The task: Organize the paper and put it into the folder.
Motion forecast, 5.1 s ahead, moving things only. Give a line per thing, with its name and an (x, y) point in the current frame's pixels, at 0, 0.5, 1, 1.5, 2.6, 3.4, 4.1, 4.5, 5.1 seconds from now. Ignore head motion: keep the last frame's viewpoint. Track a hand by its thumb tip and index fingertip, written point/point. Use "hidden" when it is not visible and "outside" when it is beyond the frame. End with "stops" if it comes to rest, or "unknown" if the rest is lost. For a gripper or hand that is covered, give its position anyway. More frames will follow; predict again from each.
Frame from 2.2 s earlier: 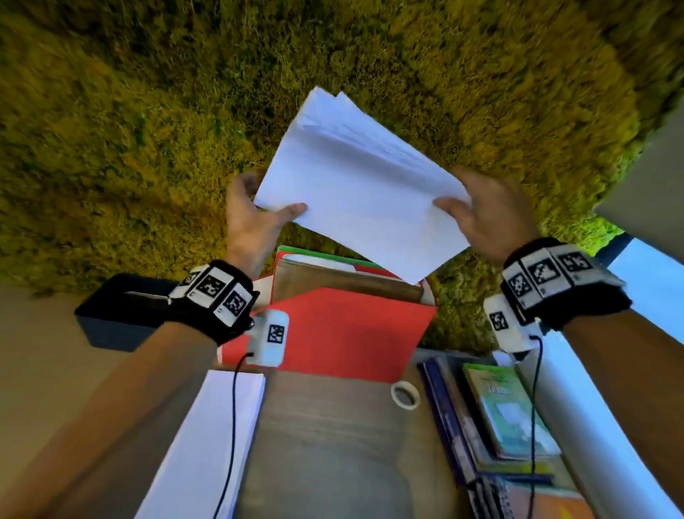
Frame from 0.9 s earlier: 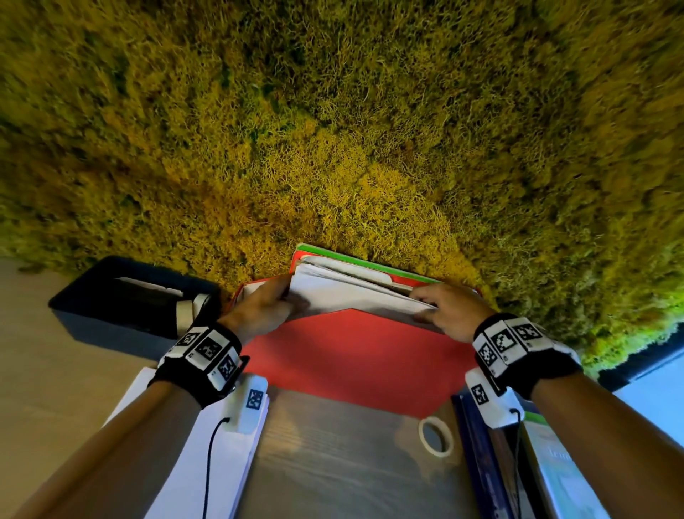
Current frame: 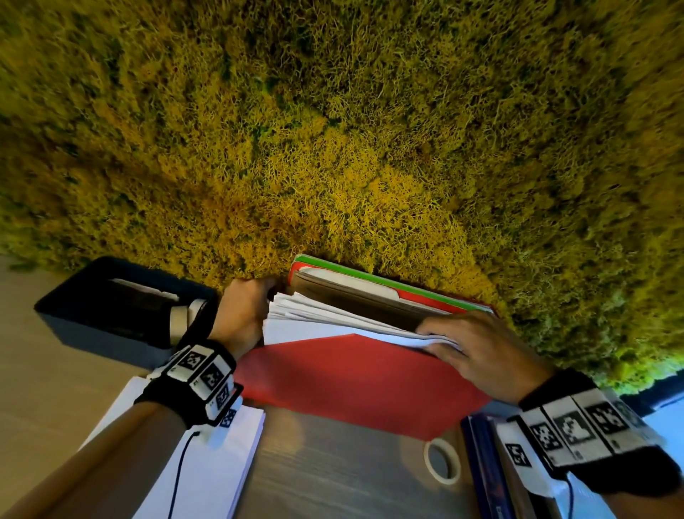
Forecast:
stack of white paper: (347, 322) (349, 324) (347, 324) (349, 320) (345, 316) (325, 342) stops
stack of white paper: (198, 465) (198, 465) (198, 465) (198, 465) (198, 465) (192, 493) (291, 460) (314, 450) (373, 343)
left hand: (284, 310)/(279, 305) (290, 320)/(304, 290) (278, 316)/(302, 300) (284, 313)/(289, 292) (249, 297)/(239, 312) (110, 490)/(94, 474) outside/(183, 436) outside/(202, 440) (279, 365)/(281, 352)
right hand: (423, 344)/(412, 339) (424, 343)/(412, 334) (422, 344)/(411, 334) (420, 340)/(410, 332) (411, 321)/(406, 321) (213, 518)/outside outside/(325, 510) outside (488, 457)/(505, 408)

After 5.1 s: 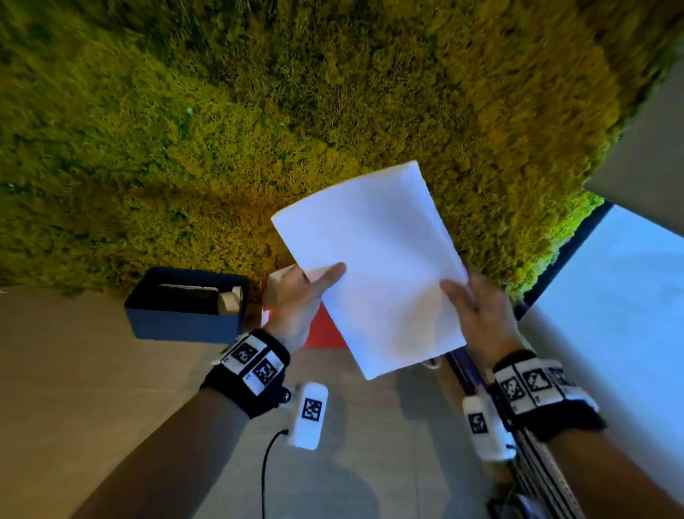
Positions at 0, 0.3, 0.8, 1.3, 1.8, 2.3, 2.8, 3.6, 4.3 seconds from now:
stack of white paper: (379, 268) (425, 144) (374, 194) (359, 250) (355, 264) (362, 262) (374, 263) hidden hidden
red file holder box: (321, 326) (321, 326) (321, 326) (321, 326) (321, 326) (321, 326) (372, 291) (411, 369) outside
left hand: (346, 269)/(338, 272) (332, 267)/(335, 273) (321, 271)/(322, 276) (309, 274)/(296, 269) (315, 272)/(316, 263) (302, 266)/(295, 254) (303, 278)/(290, 264) (363, 316)/(361, 329) (456, 400)/(429, 441)
right hand: (447, 275)/(450, 260) (481, 172)/(484, 163) (428, 213)/(427, 207) (410, 248)/(408, 236) (398, 268)/(392, 260) (415, 260)/(416, 263) (393, 271)/(400, 292) (436, 323)/(440, 333) (494, 451)/(483, 441)

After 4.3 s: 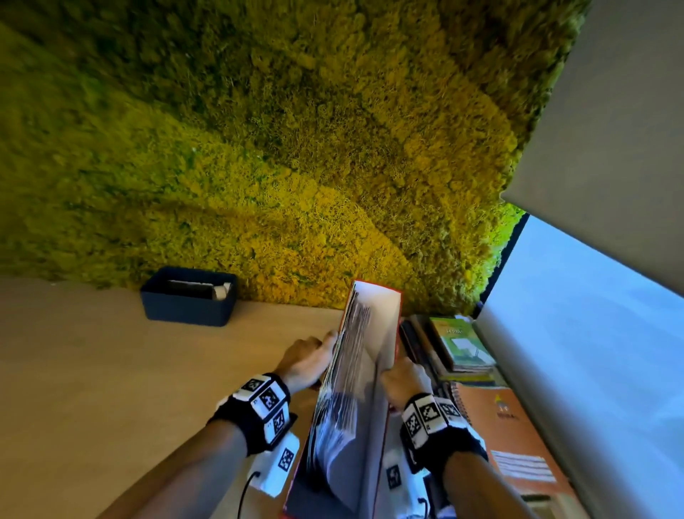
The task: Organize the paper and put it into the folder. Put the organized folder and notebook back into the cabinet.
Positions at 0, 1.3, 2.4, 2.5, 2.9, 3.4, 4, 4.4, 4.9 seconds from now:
red file holder box: (353, 401) outside outside outside outside outside outside outside outside
left hand: (347, 325)/(333, 358) outside outside outside outside outside outside outside outside
right hand: (386, 374)/(388, 374) outside outside outside outside outside outside outside outside/(207, 512)

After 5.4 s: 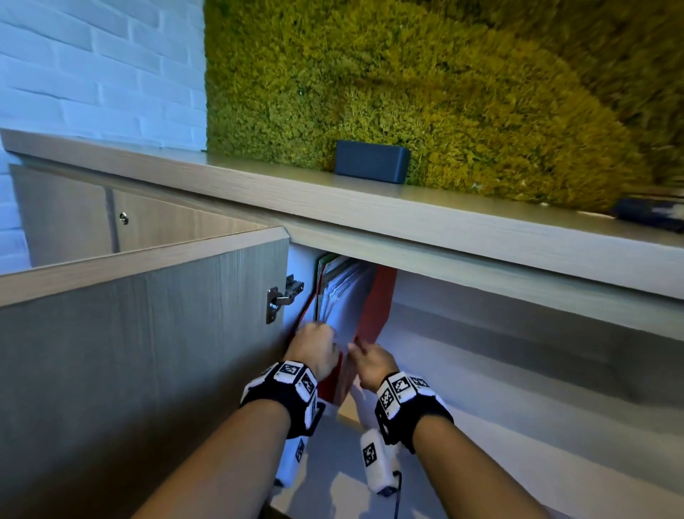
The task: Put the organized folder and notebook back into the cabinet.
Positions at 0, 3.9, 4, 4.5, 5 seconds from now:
stack of spiral notebooks with orange cover: hidden outside outside outside (486, 341)
left hand: (341, 341)/(334, 345) outside outside outside (471, 322)/(458, 348)
right hand: (348, 343)/(354, 346) outside outside outside (516, 353)/(505, 355)

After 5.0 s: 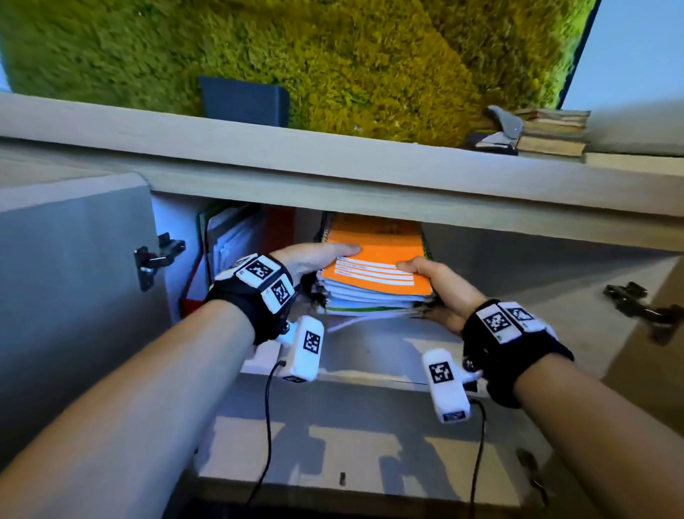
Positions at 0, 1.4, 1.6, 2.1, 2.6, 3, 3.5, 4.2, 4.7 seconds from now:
stack of spiral notebooks with orange cover: (374, 265) (311, 302) (311, 301) (309, 301) (345, 313) (339, 314) (347, 297) (318, 279) (319, 272)
left hand: (357, 247)/(348, 272) (293, 316)/(292, 297) (296, 331)/(287, 300) (315, 338)/(290, 312) (312, 342)/(325, 303) (367, 331)/(334, 338) (300, 315)/(289, 305) (294, 286)/(294, 282) (318, 285)/(316, 275)
right hand: (396, 267)/(388, 271) (325, 309)/(321, 319) (327, 304)/(325, 322) (316, 315)/(322, 326) (329, 325)/(335, 353) (368, 301)/(393, 302) (354, 310)/(362, 313) (336, 290)/(334, 289) (350, 288)/(361, 288)

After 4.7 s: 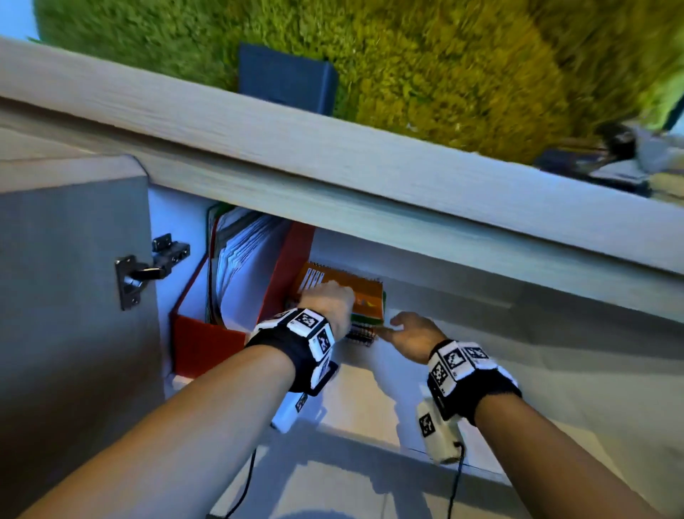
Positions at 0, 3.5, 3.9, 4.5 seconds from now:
stack of books with green cover: (609, 166) hidden outside outside

